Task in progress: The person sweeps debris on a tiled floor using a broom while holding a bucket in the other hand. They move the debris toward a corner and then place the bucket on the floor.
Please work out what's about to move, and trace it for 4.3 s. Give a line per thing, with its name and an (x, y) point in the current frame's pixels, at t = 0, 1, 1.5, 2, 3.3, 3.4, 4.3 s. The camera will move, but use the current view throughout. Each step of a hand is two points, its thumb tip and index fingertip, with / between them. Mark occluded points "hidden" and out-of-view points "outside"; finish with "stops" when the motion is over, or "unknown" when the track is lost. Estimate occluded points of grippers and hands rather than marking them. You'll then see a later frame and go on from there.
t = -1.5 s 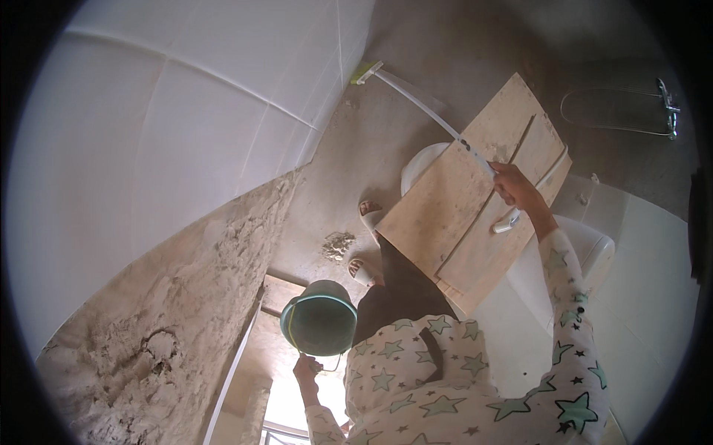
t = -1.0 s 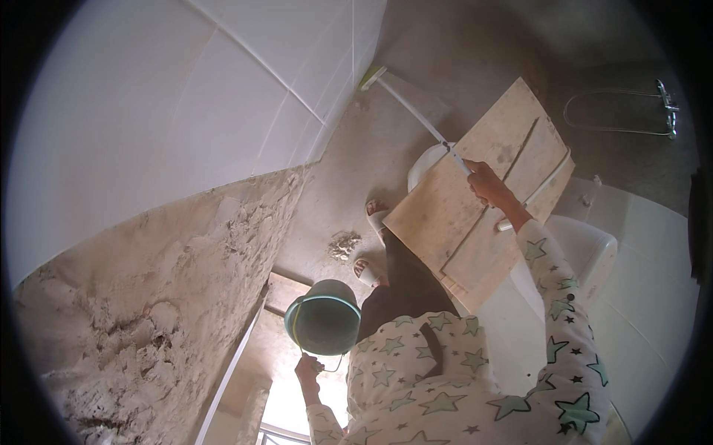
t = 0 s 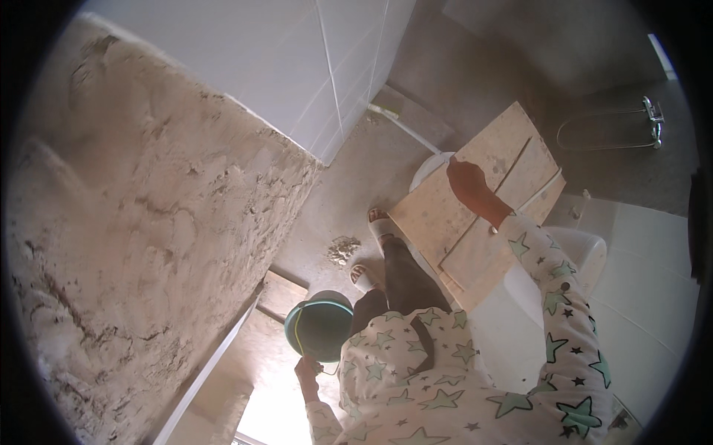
white-handled broom with green bristles: (417, 137) (459, 135) (412, 192) (412, 148) (371, 221) (370, 212) (371, 232)
green bucket with yellow handle: (320, 327) (323, 339) (324, 343) (325, 347) (322, 346) (323, 349) (328, 349)
right hand: (455, 173)/(457, 168) (507, 163)/(507, 163) (496, 197)/(485, 191) (462, 177)/(463, 176) (439, 219)/(439, 211) (440, 221)/(438, 212) (438, 265)/(433, 250)

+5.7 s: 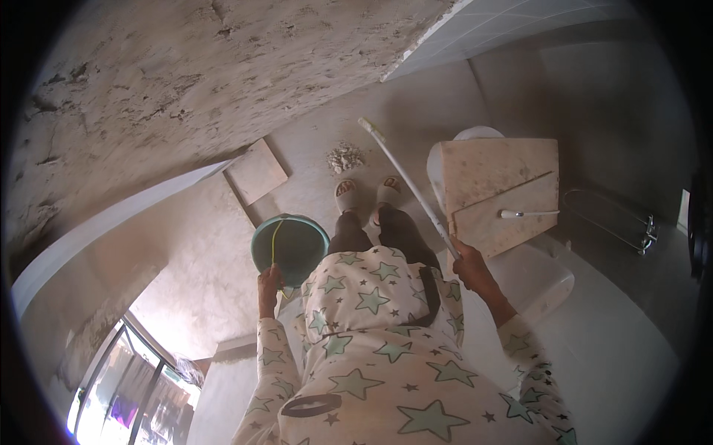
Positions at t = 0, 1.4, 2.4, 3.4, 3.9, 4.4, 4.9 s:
white-handled broom with green bristles: (412, 186) (379, 180) (377, 173) (391, 176) (380, 155) (365, 160) (350, 167)
right hand: (460, 262)/(450, 236) (456, 229)/(442, 210) (446, 215)/(431, 199) (462, 221)/(446, 202) (445, 206)/(431, 190) (434, 207)/(418, 193) (425, 214)/(413, 197)

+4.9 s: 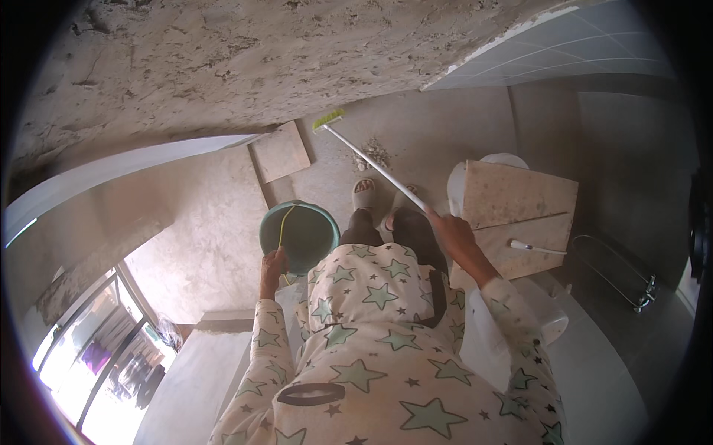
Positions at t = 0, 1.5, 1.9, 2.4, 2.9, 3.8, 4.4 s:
white-handled broom with green bristles: (377, 166) (429, 162) (415, 205) (422, 209) (437, 180) (431, 178) (433, 166)
right hand: (440, 226)/(431, 208) (465, 234)/(459, 211) (471, 262)/(460, 243) (469, 276)/(462, 253) (463, 255)/(461, 235) (451, 252)/(452, 233) (447, 239)/(449, 218)

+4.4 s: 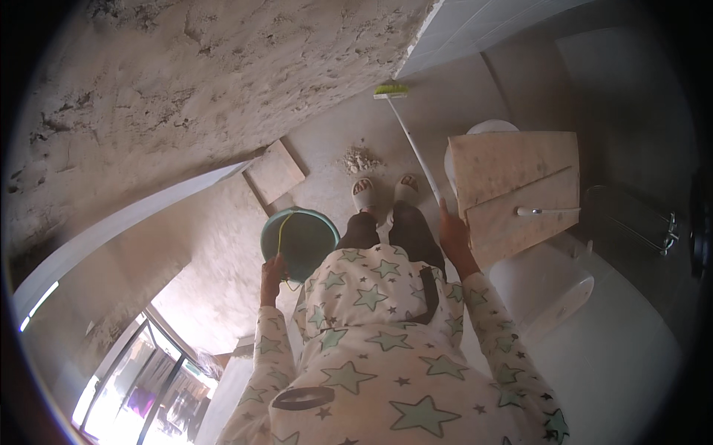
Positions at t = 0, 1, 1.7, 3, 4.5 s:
white-handled broom with green bristles: (417, 152) (418, 166) (433, 154) (405, 174) (406, 178)
left hand: (279, 254)/(285, 264) (277, 252)/(282, 262) (281, 254)/(287, 266) (285, 259)/(291, 270) (287, 267)/(296, 277)
right hand: (447, 222)/(445, 200) (449, 233)/(448, 214) (448, 223)/(450, 202) (460, 236)/(451, 216) (464, 236)/(453, 216)

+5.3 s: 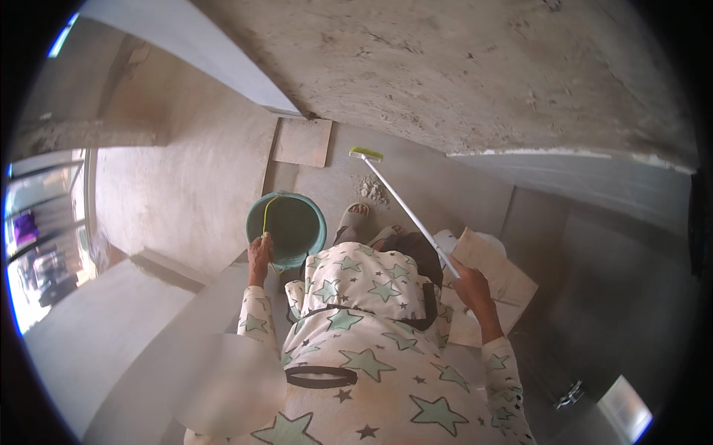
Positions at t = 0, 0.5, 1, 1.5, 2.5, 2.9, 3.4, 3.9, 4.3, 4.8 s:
white-handled broom with green bristles: (409, 212) (388, 176) (347, 148) (375, 168) (301, 235) (303, 215) (292, 212) (292, 209) (296, 247) (310, 239)
green bucket with yellow handle: (286, 229) (287, 244) (314, 263) (315, 279) (330, 292) (336, 298) (331, 302) (321, 311) (312, 323) (321, 333)
left hand: (267, 233)/(271, 246) (264, 255)/(274, 265) (290, 283)/(302, 290) (303, 296)/(314, 300) (321, 314)/(333, 315) (330, 319)/(342, 318) (326, 326)/(339, 324) (317, 346)/(329, 341) (310, 366)/(320, 359) (323, 383)/(331, 374)
right hand: (460, 279)/(453, 257) (451, 209)/(435, 194) (425, 162)/(408, 150) (464, 178)/(444, 168) (350, 219)/(338, 221) (360, 201)/(346, 199) (348, 196)/(334, 196) (347, 187)/(329, 187) (334, 210)/(328, 216) (342, 206)/(336, 209)

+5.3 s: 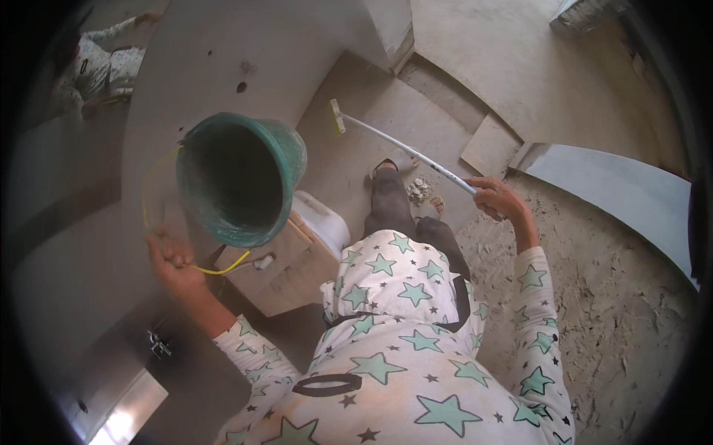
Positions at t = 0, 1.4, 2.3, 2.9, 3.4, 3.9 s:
white-handled broom with green bristles: (409, 150) (417, 172) (446, 150) (380, 143) (423, 120) (405, 148)
green bucket with yellow handle: (239, 179) (270, 273) (265, 245) (268, 232) (261, 229) (247, 234)
left hand: (145, 238)/(162, 228) (203, 304)/(212, 301) (202, 280)/(210, 277) (213, 252)/(214, 252) (212, 257)/(206, 258) (200, 233)/(186, 229)
right hand: (480, 200)/(464, 181) (488, 236)/(477, 219) (494, 211)/(487, 196) (431, 181)/(424, 180) (460, 172)/(454, 169) (475, 216)/(465, 203)

